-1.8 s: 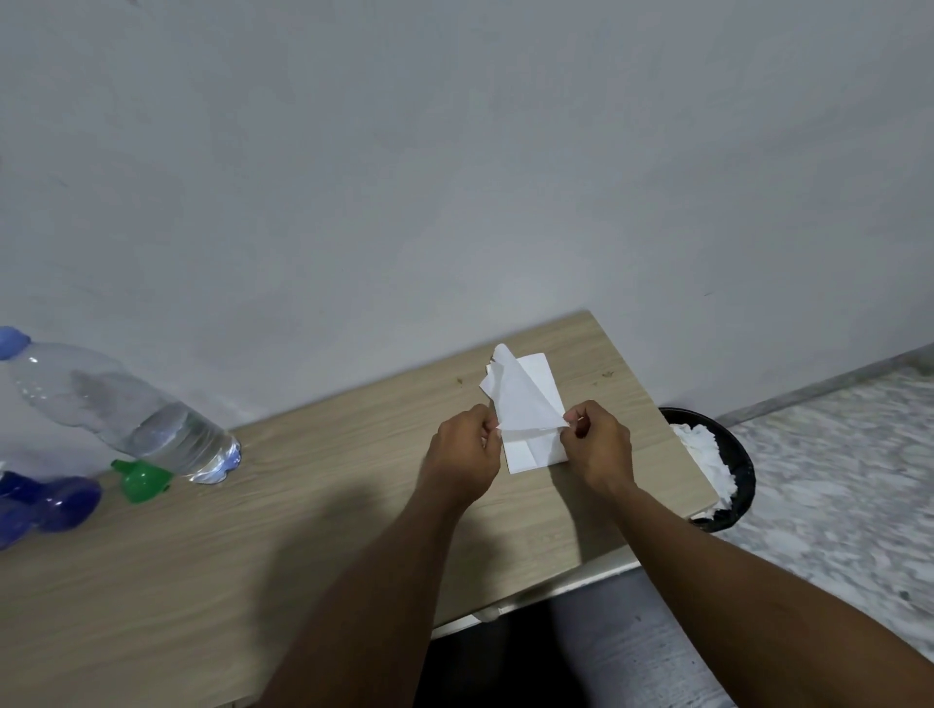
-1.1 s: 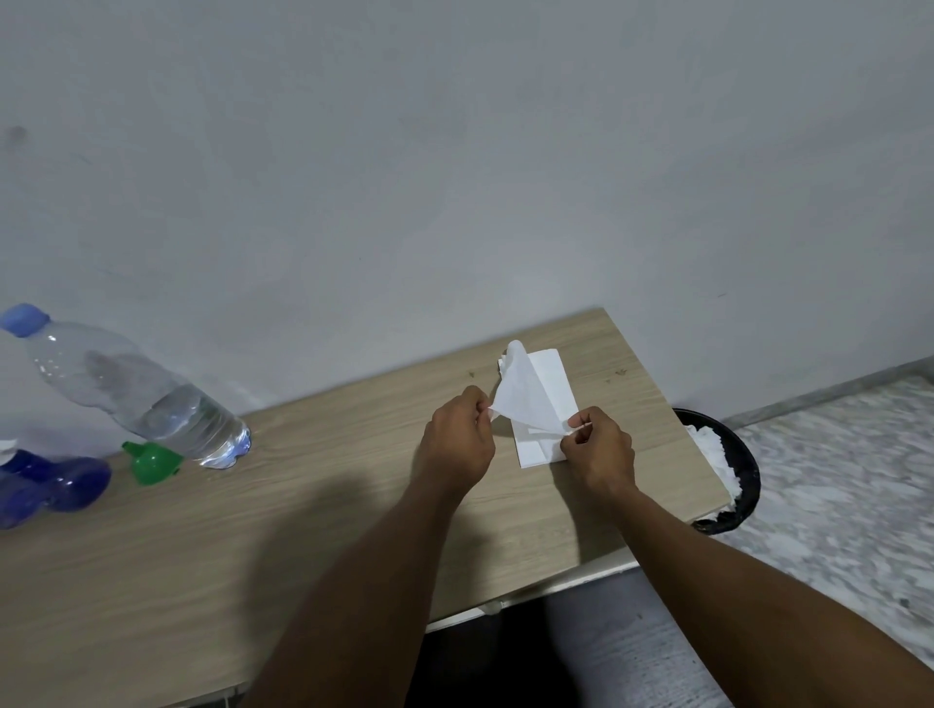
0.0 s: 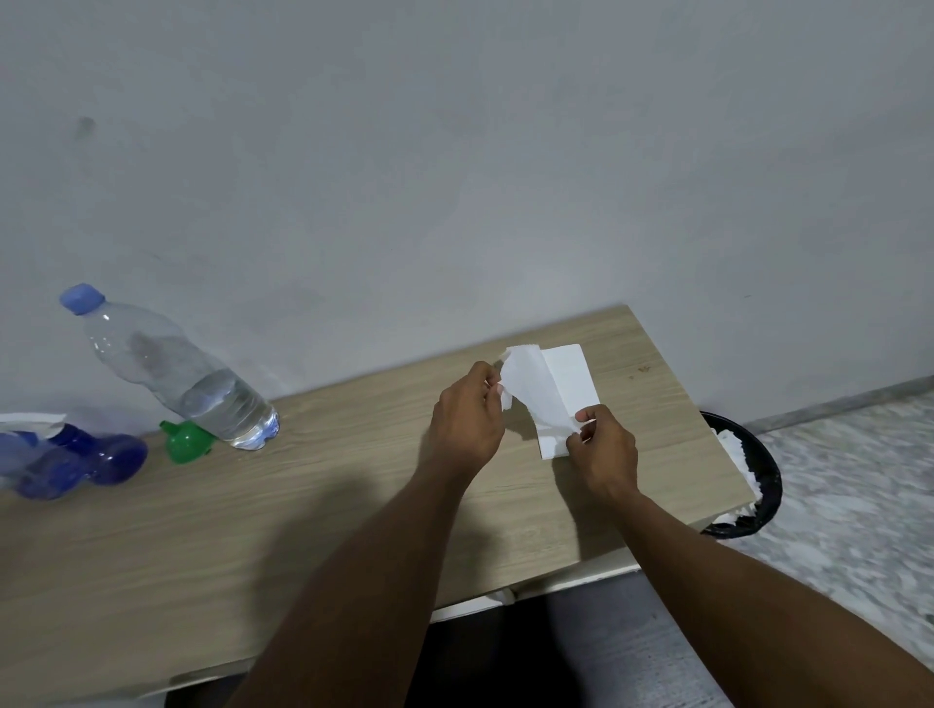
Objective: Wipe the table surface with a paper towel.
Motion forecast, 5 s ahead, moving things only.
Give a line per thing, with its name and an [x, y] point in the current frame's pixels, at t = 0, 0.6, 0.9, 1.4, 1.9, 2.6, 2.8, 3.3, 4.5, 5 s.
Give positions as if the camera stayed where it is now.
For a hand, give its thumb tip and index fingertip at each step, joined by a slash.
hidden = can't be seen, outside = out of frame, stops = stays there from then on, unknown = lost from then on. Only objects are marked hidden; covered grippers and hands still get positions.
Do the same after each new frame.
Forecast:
white paper towel sheet: [528, 382] [490, 412] [481, 419] [475, 437] [348, 513] [4, 654] outside [7, 580] outside outside
left hand: [493, 387]/[496, 390] [429, 422]/[431, 423] [433, 435]/[436, 435] [416, 455]/[418, 456] [293, 492]/[289, 494] outside outside outside outside outside
right hand: [573, 441]/[578, 423] [596, 433]/[584, 430] [584, 427]/[581, 449] [579, 436]/[592, 430] [433, 446]/[444, 429] [63, 615]/[67, 614] [49, 593]/[61, 594] [44, 538]/[40, 537] outside outside

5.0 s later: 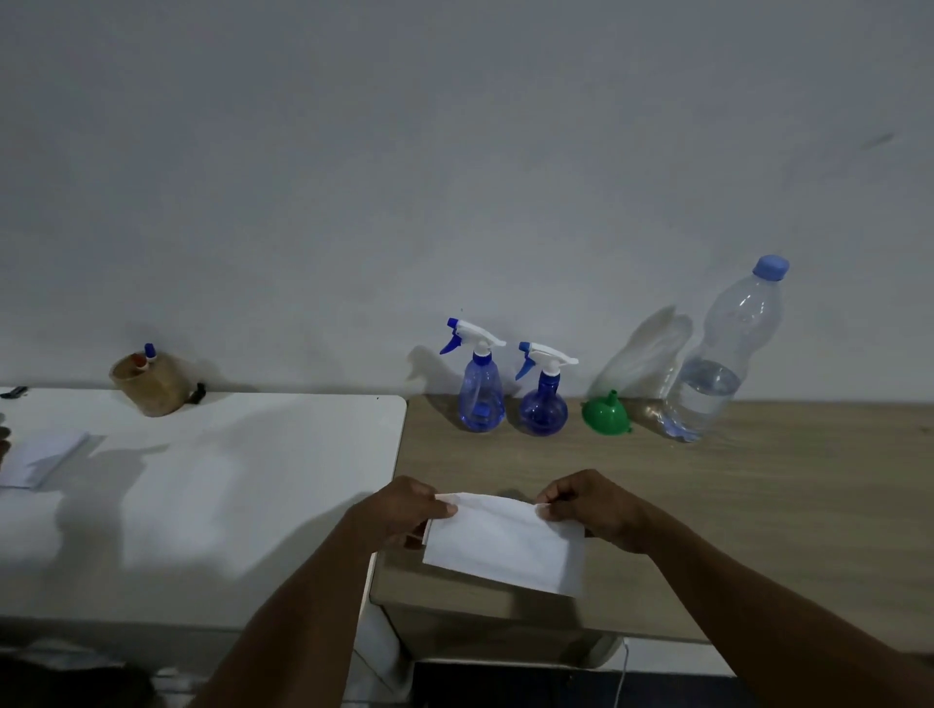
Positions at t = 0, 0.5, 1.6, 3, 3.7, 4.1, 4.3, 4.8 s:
white paper towel sheet: [505, 542] [498, 491] [499, 458] [642, 458] [687, 486] [623, 480] [585, 473] [445, 488]
left hand: [457, 511]/[444, 517] [446, 470]/[440, 476] [430, 485]/[425, 459] [525, 508]/[525, 480] [476, 547]/[464, 521] [430, 553]/[424, 530] [425, 556]/[421, 531] [397, 581]/[393, 558]
right hand: [541, 513]/[537, 515] [542, 470]/[529, 462] [463, 478]/[465, 444] [642, 475]/[645, 450] [650, 498]/[688, 498] [604, 496]/[636, 478] [563, 487]/[595, 467] [428, 530]/[442, 486]

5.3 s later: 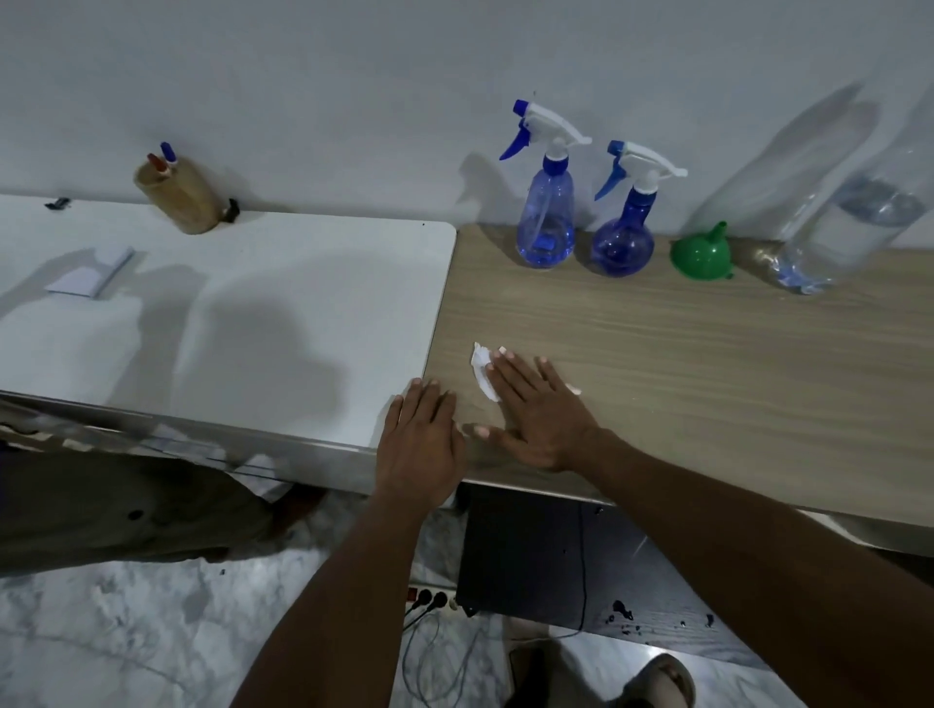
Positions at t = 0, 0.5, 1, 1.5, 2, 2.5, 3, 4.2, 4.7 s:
white paper towel sheet: [489, 372] [524, 397] [590, 381] [709, 391] [884, 412] outside outside [599, 416] [519, 393]
left hand: [452, 426]/[447, 402] [473, 436]/[470, 406] [506, 426]/[499, 397] [610, 437]/[598, 402] [780, 471]/[747, 419] [857, 497]/[824, 440] [846, 502]/[809, 451] [448, 465]/[446, 423] [416, 474]/[413, 432]
right hand: [480, 425]/[492, 363] [532, 435]/[537, 384] [544, 444]/[561, 393] [654, 451]/[673, 396] [829, 472]/[835, 415] outside outside [571, 433]/[629, 410] [503, 413]/[534, 378]

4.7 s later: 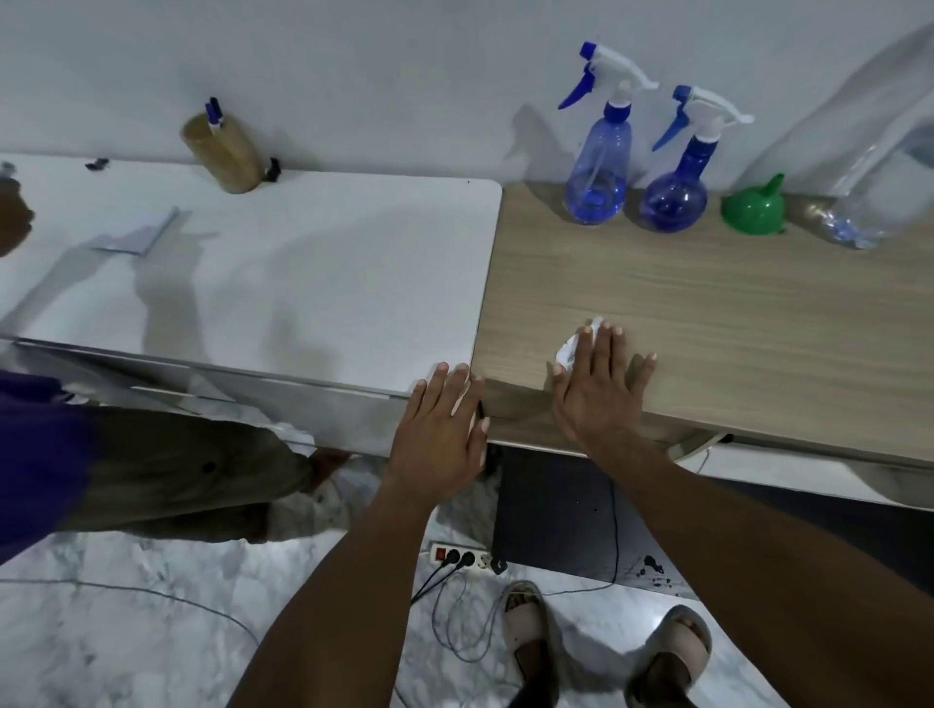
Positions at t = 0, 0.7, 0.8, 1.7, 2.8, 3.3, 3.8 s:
white paper towel sheet: [576, 345] [530, 400] [557, 419] outside outside outside hidden
left hand: [480, 419]/[474, 381] [465, 428]/[454, 391] [492, 421]/[480, 386] outside outside outside outside
right hand: [562, 363]/[589, 330] [528, 382]/[529, 394] [555, 404]/[554, 418] outside outside outside outside

